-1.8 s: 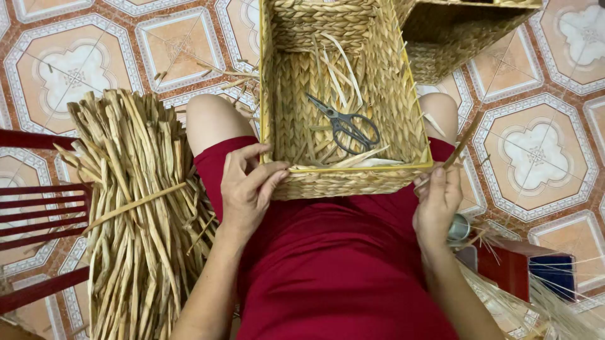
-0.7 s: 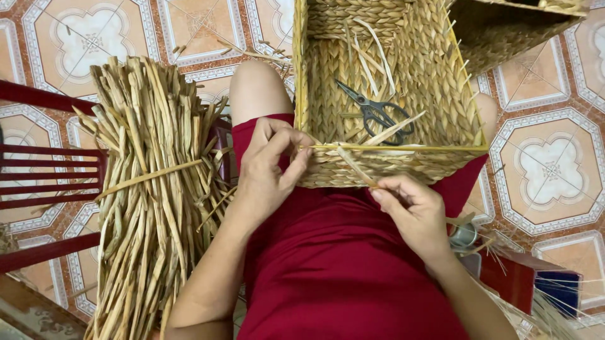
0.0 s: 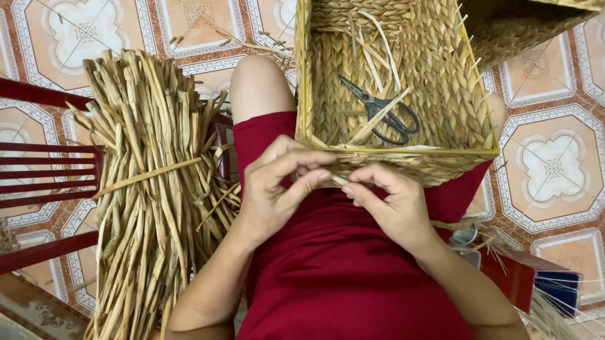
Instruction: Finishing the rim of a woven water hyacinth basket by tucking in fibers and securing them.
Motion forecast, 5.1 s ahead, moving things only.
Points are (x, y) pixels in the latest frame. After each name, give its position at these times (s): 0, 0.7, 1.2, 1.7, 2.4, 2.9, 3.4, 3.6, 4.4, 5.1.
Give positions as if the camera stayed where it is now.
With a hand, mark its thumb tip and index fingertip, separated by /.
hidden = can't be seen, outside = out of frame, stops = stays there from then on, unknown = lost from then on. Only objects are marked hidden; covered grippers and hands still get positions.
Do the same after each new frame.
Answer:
long water hyacinth strand: (378, 194) (355, 186) (357, 183) (357, 185) (356, 181) (376, 191) (378, 189) (379, 188) (346, 151) (313, 191)
left hand: (327, 176)/(329, 157) (315, 161)/(317, 148) (316, 159)/(315, 138) (318, 156)/(317, 141) (323, 141)/(318, 136) (295, 137)/(299, 134) (304, 148)/(309, 138) (303, 147)/(309, 140) (289, 142)/(291, 145) (305, 154)/(307, 146)
right hand: (350, 190)/(351, 181) (350, 185)/(348, 187) (349, 176)/(346, 183) (349, 177)/(343, 185) (345, 175)/(343, 171) (324, 140)/(326, 135) (321, 139)/(324, 139) (321, 143)/(327, 142) (346, 169)/(355, 160) (327, 236)/(308, 210)

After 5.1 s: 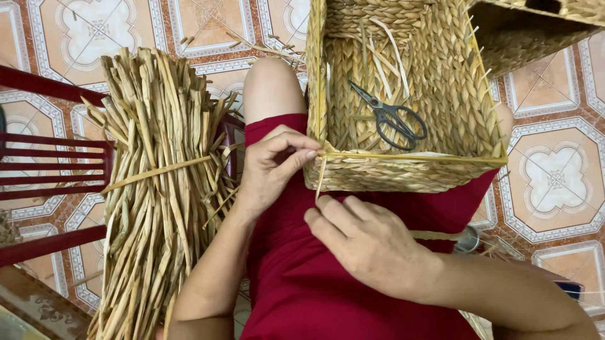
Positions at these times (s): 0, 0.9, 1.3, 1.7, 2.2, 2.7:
long water hyacinth strand: (320, 189) (333, 185) (332, 211) (331, 148) (428, 32) (377, 38)
right hand: (332, 233)/(314, 207) (352, 232)/(322, 198) (365, 251)/(350, 227) (317, 183)/(313, 172) (432, 31)/(412, 29) (421, 8)/(406, 14)

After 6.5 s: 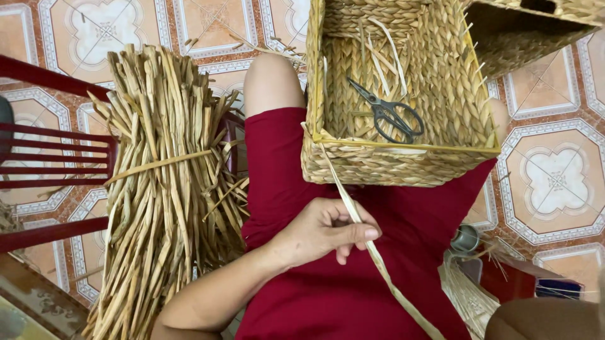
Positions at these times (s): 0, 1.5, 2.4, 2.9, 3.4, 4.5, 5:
long water hyacinth strand: (373, 250) (372, 244) (378, 258) (382, 253) (382, 255) (424, 32) (409, 52)
left hand: (373, 230)/(376, 233) (335, 177)/(337, 183) (331, 182)/(332, 186) (309, 137)/(310, 135) (308, 142)/(312, 134) (325, 154)/(323, 149) (321, 151)/(317, 151)
right hand: (526, 286)/(508, 254) (370, 256)/(383, 257) (337, 169)/(336, 172) (338, 167)/(336, 172) (335, 169)/(334, 171) outside unknown

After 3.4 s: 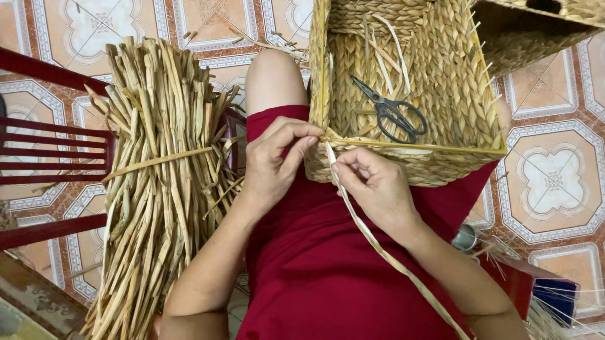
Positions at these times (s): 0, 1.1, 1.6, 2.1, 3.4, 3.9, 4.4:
long water hyacinth strand: (386, 253) (432, 26) (412, 48) (403, 59) (350, 48) (355, 54) (367, 61)
left hand: (312, 138)/(315, 130) (329, 151)/(326, 145) (324, 148)/(320, 148) (331, 138)/(325, 138) (332, 155)/(326, 140) (328, 143)/(327, 139) (327, 140)/(325, 138)
right hand: (338, 166)/(336, 169) outside unknown

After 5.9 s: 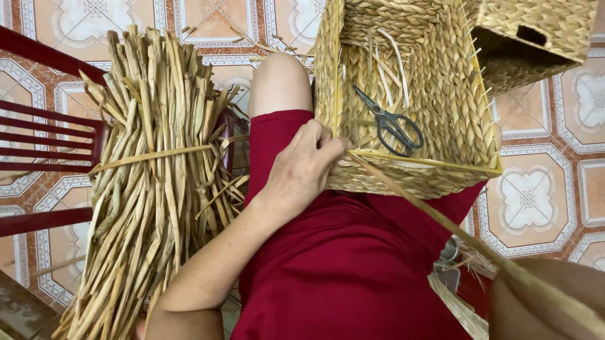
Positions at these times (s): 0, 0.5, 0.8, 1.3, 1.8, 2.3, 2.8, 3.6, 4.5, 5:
woven basket with yellow wire rim: (402, 94) (407, 105) (410, 105) (406, 106) (406, 107) (407, 107) (405, 107) (406, 107) (407, 97) (390, 85)
long water hyacinth strand: hidden hidden hidden (442, 119) (442, 132) (446, 101) (391, 81) (394, 248) (476, 225) (426, 173)
left hand: (337, 156)/(346, 146) (348, 155)/(345, 151) (349, 154)/(346, 150) (344, 170)/(346, 154) (345, 171)/(342, 158) (343, 173)/(341, 155) (339, 154)/(336, 156) (340, 151)/(333, 156) (335, 154)/(344, 140) (327, 116)/(303, 69)

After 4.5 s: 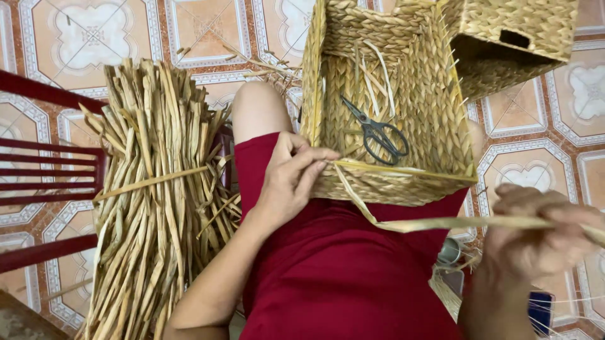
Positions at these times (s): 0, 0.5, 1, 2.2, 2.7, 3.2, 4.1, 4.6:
woven basket with yellow wire rim: (386, 104) (371, 92) (369, 95) (380, 90) (376, 96) (379, 92) (376, 96) (382, 97)
long water hyacinth strand: (463, 223) (413, 175) (408, 173) (336, 279) hidden hidden (342, 58) (334, 69)
left hand: (322, 162)/(329, 149) (313, 127)/(288, 82) (297, 94)/(295, 59) (318, 159)/(317, 144) (314, 150)/(311, 145) (317, 146)/(313, 146) (316, 157)/(311, 143) (313, 162)/(314, 138)
right hand: (553, 240)/(534, 231) (435, 175)/(432, 168) (419, 169)/(415, 161) outside unknown

